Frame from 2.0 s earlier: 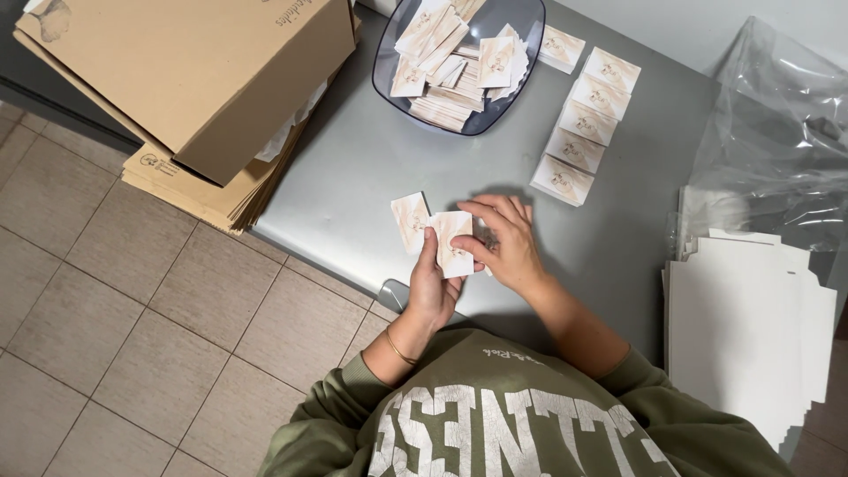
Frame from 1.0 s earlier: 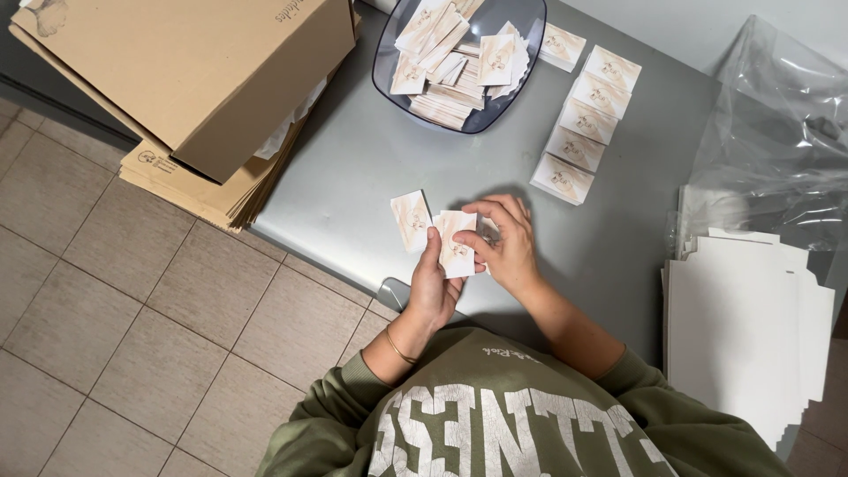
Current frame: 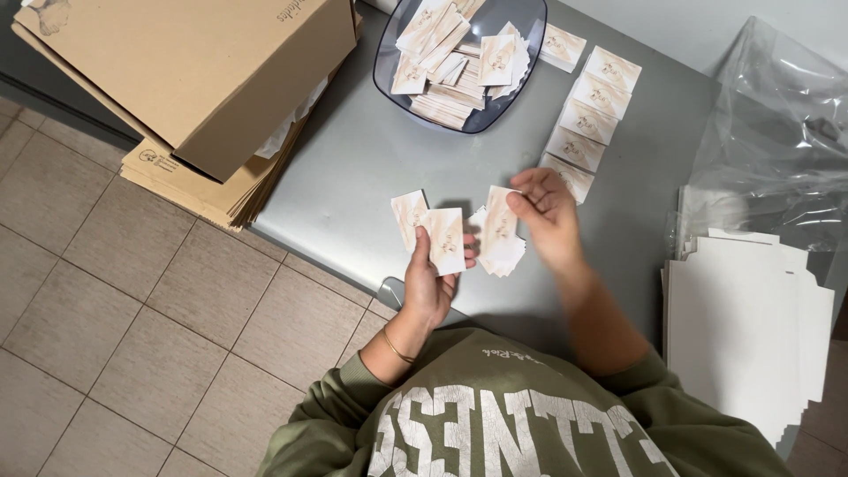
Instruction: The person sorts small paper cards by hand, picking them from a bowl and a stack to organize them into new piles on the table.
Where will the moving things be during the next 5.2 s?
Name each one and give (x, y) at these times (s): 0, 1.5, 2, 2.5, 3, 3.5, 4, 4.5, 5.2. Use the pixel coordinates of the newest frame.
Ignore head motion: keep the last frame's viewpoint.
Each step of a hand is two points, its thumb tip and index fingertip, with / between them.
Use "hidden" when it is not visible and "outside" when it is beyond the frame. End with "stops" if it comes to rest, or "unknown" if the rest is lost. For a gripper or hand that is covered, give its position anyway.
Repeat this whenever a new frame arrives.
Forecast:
left hand: (418, 228)/(456, 225) (419, 226)/(457, 222) (423, 228)/(462, 225) (426, 228)/(458, 222) (421, 226)/(462, 221) (427, 228)/(464, 225) (427, 228)/(463, 224) (415, 225)/(457, 217) (432, 236)/(433, 217)
right hand: (512, 198)/(517, 184) (500, 208)/(496, 195) (463, 227)/(469, 199) (457, 239)/(470, 212) (489, 227)/(489, 206) (455, 245)/(465, 205) (452, 244)/(468, 209) (484, 230)/(487, 210) (477, 263)/(502, 216)

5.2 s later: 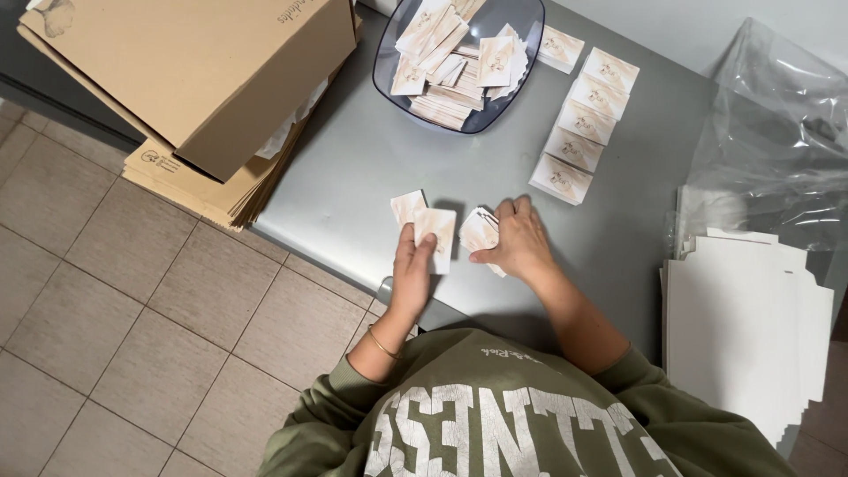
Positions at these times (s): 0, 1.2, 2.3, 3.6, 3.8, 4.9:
stack of printed paper cards: (435, 240) (429, 260) (429, 260) hidden hidden (448, 262)
small pile of printed paper cards: (482, 236) (502, 228) (497, 235) (513, 226) (561, 111) (555, 71)
left hand: (430, 236)/(431, 217) (469, 249)/(497, 206) (480, 251)/(485, 229) (475, 229)/(491, 181) (490, 246)/(479, 176) (447, 262)/(416, 233)
right hand: (475, 262)/(499, 215) (505, 240)/(505, 217) (499, 243)/(498, 218) (516, 247)/(521, 213) (575, 145)/(584, 116) (558, 98)/(563, 93)

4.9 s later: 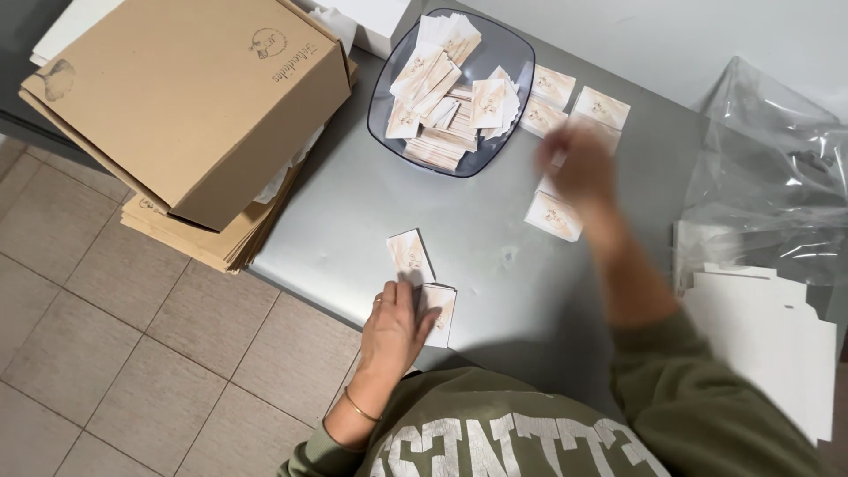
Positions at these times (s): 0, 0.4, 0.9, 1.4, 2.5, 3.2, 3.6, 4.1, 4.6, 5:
stack of printed paper cards: (436, 315) (436, 321) (459, 308) (469, 299) (450, 295) (452, 295) (435, 287) (453, 293) (454, 295) (433, 285)
left hand: (436, 314)/(405, 284) (440, 334)/(412, 300) (458, 328)/(439, 300) (445, 284)/(477, 281) (428, 280)/(464, 281) (428, 281)/(466, 283) (411, 275)/(448, 274) (427, 279)/(462, 283) (429, 279)/(466, 285) (411, 273)/(446, 270)
right hand: (543, 155)/(548, 151) (441, 324)/(447, 288) (465, 310)/(468, 284) (474, 294)/(490, 270) (464, 287)/(471, 254) (467, 289)/(477, 275) (485, 275)/(491, 267) (454, 292)/(464, 264) (455, 291)/(467, 265) (502, 256)/(502, 246)

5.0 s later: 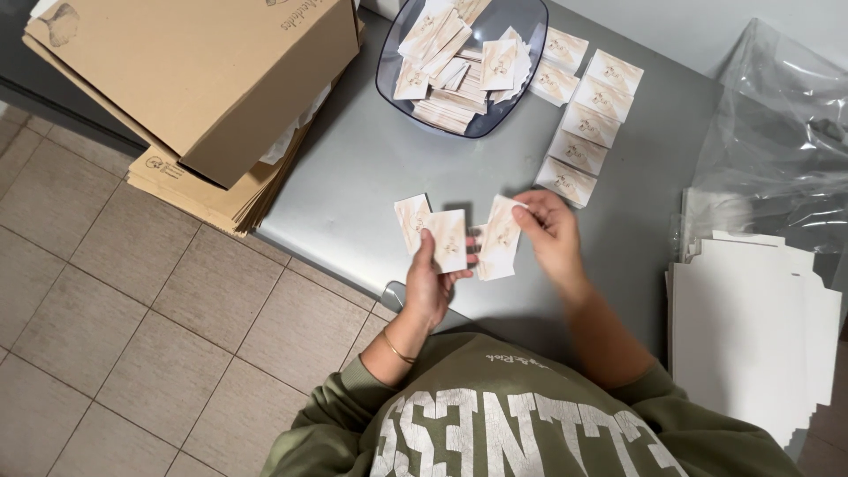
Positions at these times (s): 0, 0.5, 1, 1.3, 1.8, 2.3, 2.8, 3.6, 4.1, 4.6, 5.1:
stack of printed paper cards: (447, 241) (467, 250) (469, 252) (469, 253) (444, 244) (464, 253) (463, 251) (438, 242) (463, 253) (463, 254) (437, 242)
left hand: (423, 231)/(458, 228) (442, 237)/(477, 242) (446, 237)/(479, 244) (443, 237)/(477, 243) (417, 234)/(453, 230) (441, 239)/(473, 245) (439, 237)/(473, 242) (411, 232)/(446, 227) (437, 237)/(472, 244) (438, 239)/(472, 245) (411, 232)/(445, 227)
right hand: (516, 211)/(516, 202) (473, 244)/(481, 219) (468, 249)/(480, 222) (469, 249)/(483, 226) (487, 236)/(492, 226) (463, 250)/(473, 223) (463, 247)/(476, 217) (490, 229)/(492, 220) (465, 248)/(474, 222) (464, 249)/(477, 231) (495, 237)/(496, 227)

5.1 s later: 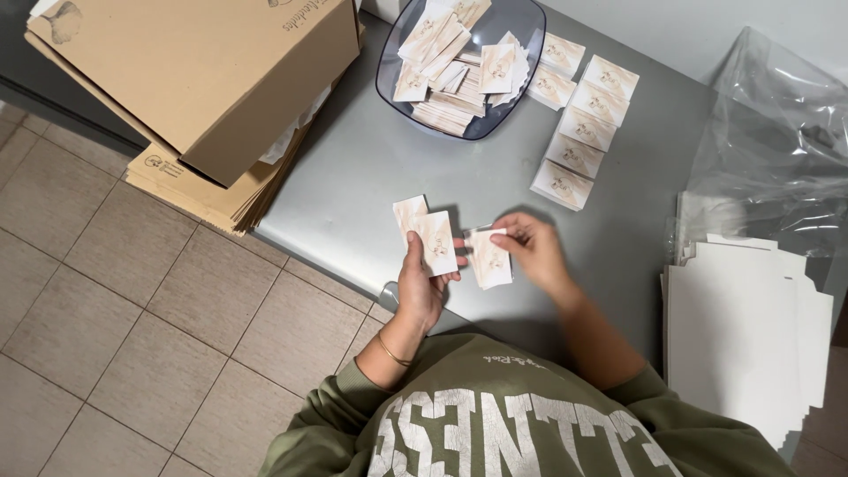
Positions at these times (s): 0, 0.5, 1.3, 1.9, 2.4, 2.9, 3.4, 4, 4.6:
stack of printed paper cards: (436, 244) (460, 253) (467, 253) (454, 247) (456, 249) (462, 251) (463, 252) (455, 248) (461, 252)
left hand: (410, 233)/(443, 228) (434, 239)/(471, 244) (441, 240)/(477, 248) (428, 236)/(464, 236) (430, 236)/(466, 237) (437, 238)/(473, 244) (438, 239)/(473, 245) (428, 235)/(464, 236) (436, 238)/(474, 242)
right hand: (493, 239)/(494, 229) (463, 249)/(471, 218) (464, 247)/(479, 219) (514, 214)/(518, 203) (487, 228)/(495, 213) (461, 247)/(476, 219) (469, 248)/(483, 236) (487, 231)/(493, 214) (471, 245)/(481, 229)

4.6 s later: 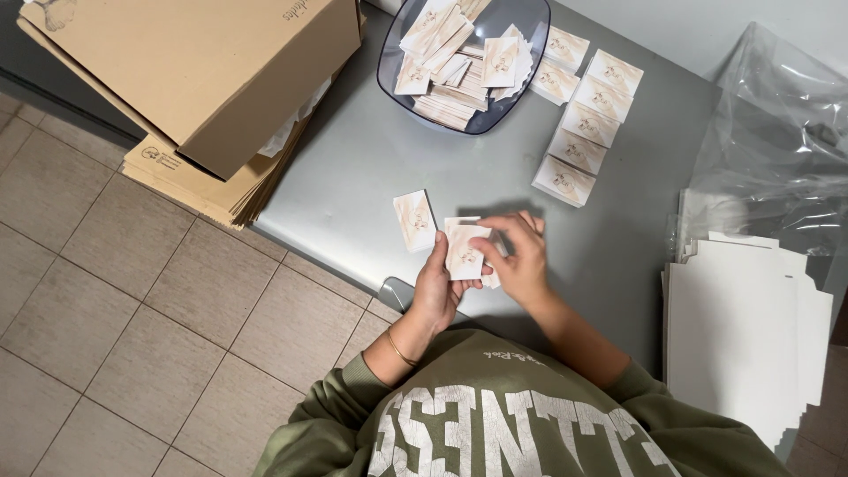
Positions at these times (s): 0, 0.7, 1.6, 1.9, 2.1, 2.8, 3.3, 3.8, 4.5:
stack of printed paper cards: (462, 248) (460, 245) (463, 248) (442, 238) (449, 242) (463, 247) stops
left hand: (437, 233)/(475, 237) (434, 230)/(475, 230) (436, 233)/(475, 239) (415, 225)/(456, 218) (423, 227)/(466, 222) (426, 232)/(474, 239) (430, 229)/(469, 226) (438, 234)/(475, 236) (420, 228)/(473, 226)
right hand: (472, 240)/(482, 224) (493, 222)/(495, 209) (473, 238)/(483, 226) (490, 234)/(491, 222) (488, 237)/(493, 218) (468, 240)/(480, 222) (500, 233)/(500, 222) (466, 244)/(473, 213) (515, 208)/(517, 199)

